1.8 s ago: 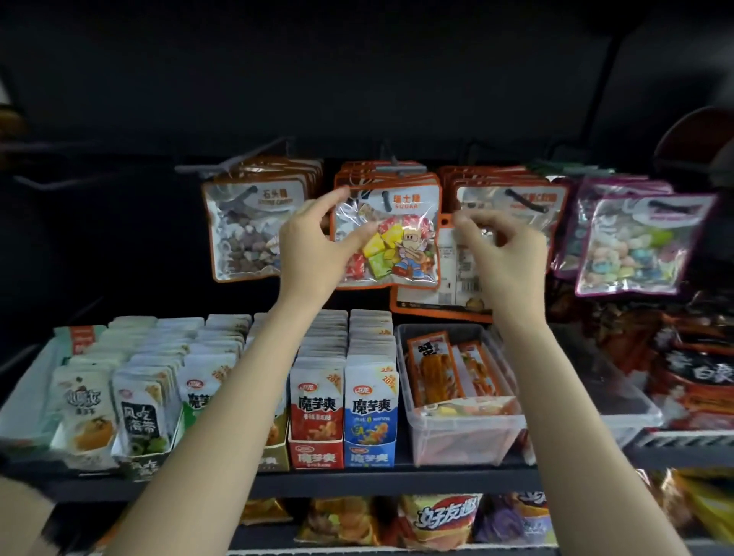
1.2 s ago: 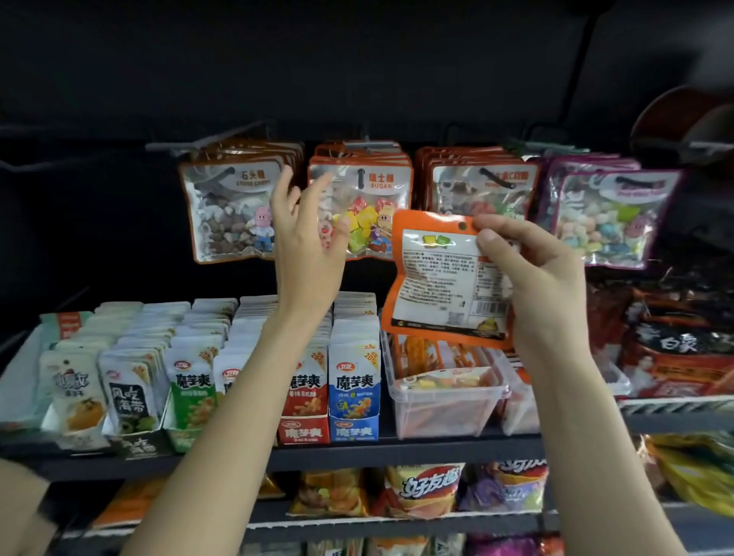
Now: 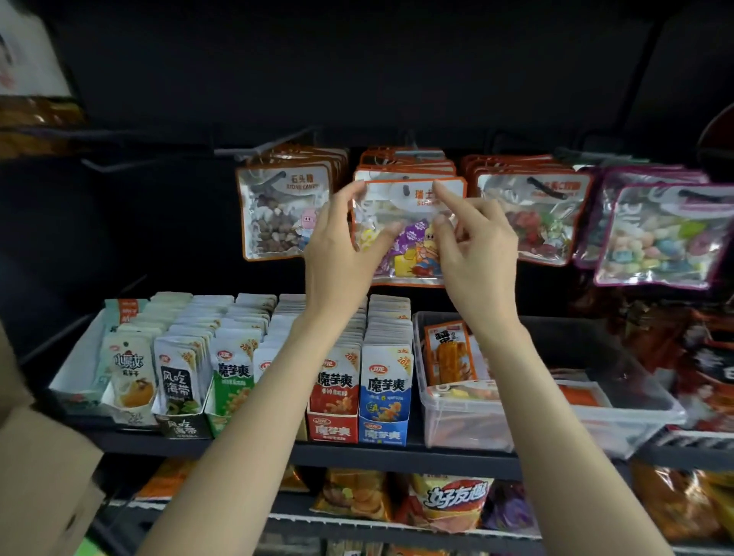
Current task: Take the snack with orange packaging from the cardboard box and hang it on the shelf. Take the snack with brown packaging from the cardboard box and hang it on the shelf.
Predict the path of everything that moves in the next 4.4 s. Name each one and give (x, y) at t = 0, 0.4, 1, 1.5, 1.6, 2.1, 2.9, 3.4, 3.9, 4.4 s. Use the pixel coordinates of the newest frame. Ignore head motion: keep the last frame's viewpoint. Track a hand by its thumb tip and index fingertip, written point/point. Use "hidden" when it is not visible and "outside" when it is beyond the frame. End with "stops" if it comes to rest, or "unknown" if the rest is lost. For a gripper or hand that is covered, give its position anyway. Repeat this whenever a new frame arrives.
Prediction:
orange-edged pouch of purple and yellow candy: (407, 232) (405, 209) (414, 213) stops
left hand: (401, 217)/(361, 179) (402, 237)/(373, 169) (303, 333)/(288, 294) outside outside outside outside outside outside outside
right hand: (445, 213)/(444, 178) (398, 218)/(428, 183) (392, 332)/(397, 301) (61, 538)/(43, 528) outside outside outside outside outside outside

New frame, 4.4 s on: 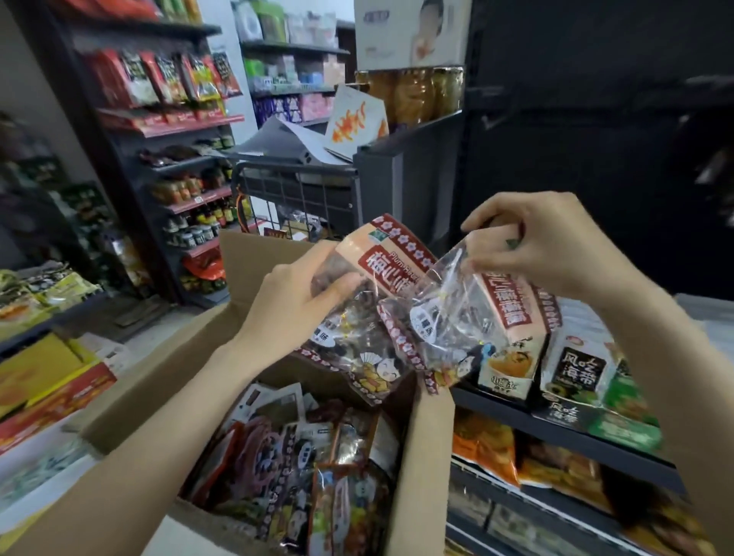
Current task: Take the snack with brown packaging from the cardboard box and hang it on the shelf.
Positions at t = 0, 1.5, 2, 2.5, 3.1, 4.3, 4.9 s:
brown plum lollipop bag: (473, 315) (661, 239) (473, 188) (486, 190) (503, 194) (515, 177) (502, 172)
brown plum lollipop bag: (365, 310) (527, 382) (404, 325) (390, 321) (383, 311) (490, 266) (494, 250)
left hand: (361, 272)/(353, 248) (503, 273)/(489, 267) (367, 247)/(368, 254) (350, 256)/(348, 264) (335, 235)/(340, 244) (444, 216)/(416, 163) (438, 143)/(442, 124)
right hand: (458, 269)/(461, 236) (679, 220)/(722, 143) (512, 154)/(521, 123) (520, 157)/(527, 127) (520, 160)/(529, 119) (540, 218)/(607, 175) (537, 203)/(575, 146)

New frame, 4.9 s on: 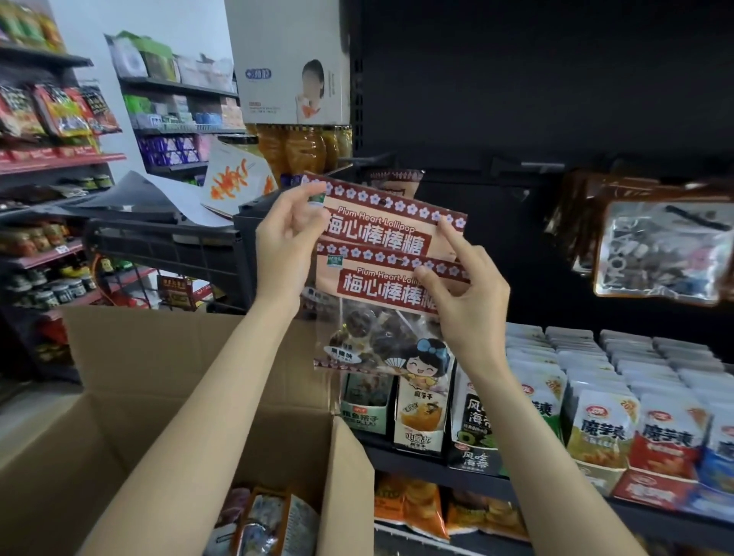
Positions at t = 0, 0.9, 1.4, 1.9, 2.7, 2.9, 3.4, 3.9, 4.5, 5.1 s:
brown plum lollipop bag: (384, 238) (377, 228) (390, 215) (366, 170) (366, 170) (366, 170) hidden hidden hidden hidden
brown plum lollipop bag: (388, 312) (390, 306) (434, 289) (415, 283) (393, 241) (390, 239) (383, 235) (388, 222) (375, 250) (375, 250)
left hand: (320, 207)/(323, 189) (361, 202)/(323, 176) (389, 197)/(341, 174) (367, 234)/(336, 196) (349, 216)/(330, 186) (338, 213)/(322, 189) (362, 211)/(339, 178) (385, 241)/(369, 211) outside/(161, 516) (159, 552)/(185, 485)
right hand: (421, 265)/(446, 213) (410, 249)/(429, 200) (452, 242)/(455, 219) (449, 219)/(439, 201) (411, 184)/(408, 164) (403, 182)/(399, 165) (395, 233)/(406, 181) (414, 250)/(415, 222) (268, 499)/(248, 496) outside/(182, 501)

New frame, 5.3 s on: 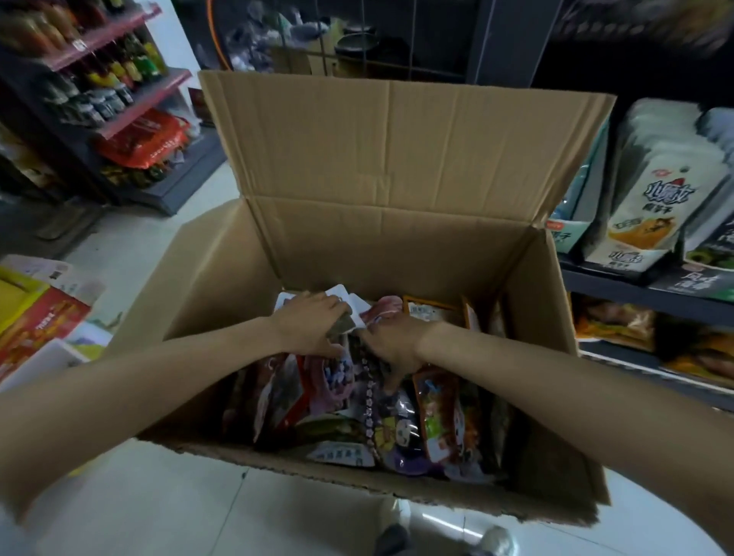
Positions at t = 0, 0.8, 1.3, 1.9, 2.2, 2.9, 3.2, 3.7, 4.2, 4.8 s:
brown plum lollipop bag: (390, 401) (516, 163) outside outside outside outside outside outside outside outside
left hand: (347, 349)/(346, 310) (453, 206)/(399, 162) outside outside outside outside outside outside outside (557, 143)/(540, 154)
right hand: (383, 392)/(355, 327) (583, 197)/(588, 195) outside outside outside outside outside outside outside (616, 201)/(590, 195)

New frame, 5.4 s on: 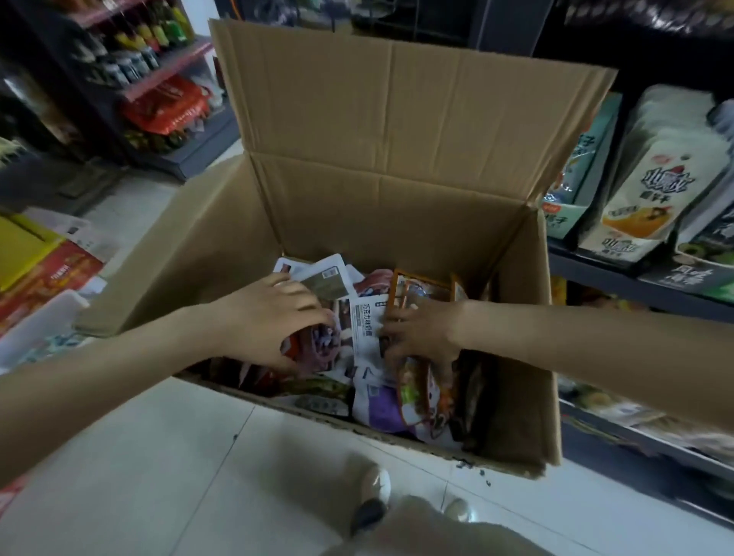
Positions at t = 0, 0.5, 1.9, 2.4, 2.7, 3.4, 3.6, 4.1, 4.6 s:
orange-edged pouch of colorful jelly beans: (422, 384) (407, 346) outside outside outside hidden hidden hidden hidden
left hand: (314, 371)/(343, 315) (255, 338)/(306, 319) outside/(725, 288) outside outside unknown
right hand: (444, 376)/(379, 349) (407, 320)/(389, 302) outside outside unknown

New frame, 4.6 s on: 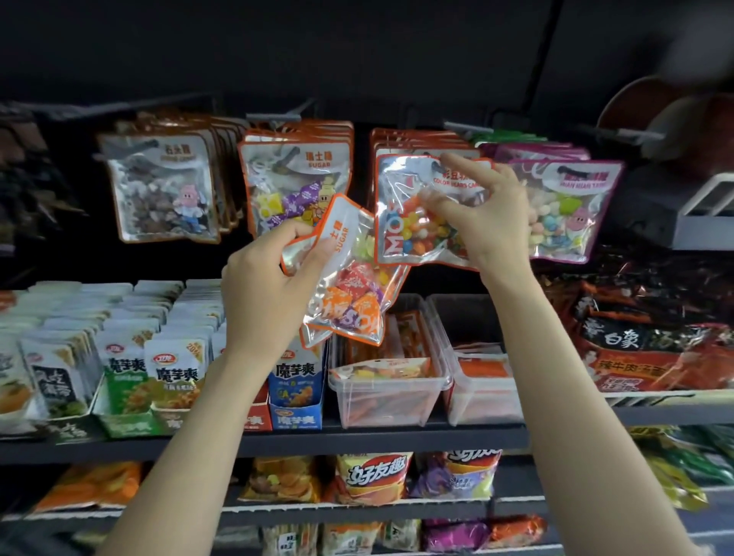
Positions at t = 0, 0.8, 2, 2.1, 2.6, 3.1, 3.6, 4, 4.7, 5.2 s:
orange-edged pouch of colorful jelly beans: (434, 211) (411, 182) stops
orange-edged pouch of orange and purple candy: (350, 273) (338, 291) (292, 227) (276, 218) (283, 215) (294, 185) (291, 194) stops
orange-edged vitamin C gummy pouch: hidden hidden (226, 311) (224, 303) (219, 279) (195, 282) (186, 328) (223, 337) (424, 292) (439, 218)
orange candy pouch with white back label: hidden hidden hidden hidden hidden (202, 210) (200, 241) (227, 246) (299, 341) (371, 308)
left hand: (332, 234)/(319, 236) (316, 254)/(303, 258) (223, 220)/(223, 235) (209, 208)/(213, 224) (220, 192)/(214, 203) (186, 218)/(179, 229) (163, 252)/(165, 251) (197, 257)/(201, 258) (304, 279)/(299, 252) (408, 218)/(388, 224)
right hand: (420, 184)/(443, 147) (401, 240)/(405, 221) (311, 230)/(312, 174) (289, 208)/(300, 162) (284, 201)/(312, 156) (296, 174)/(322, 155) (308, 228)/(334, 184) (262, 322)/(303, 289) (454, 287)/(493, 232) (474, 210)/(490, 163)

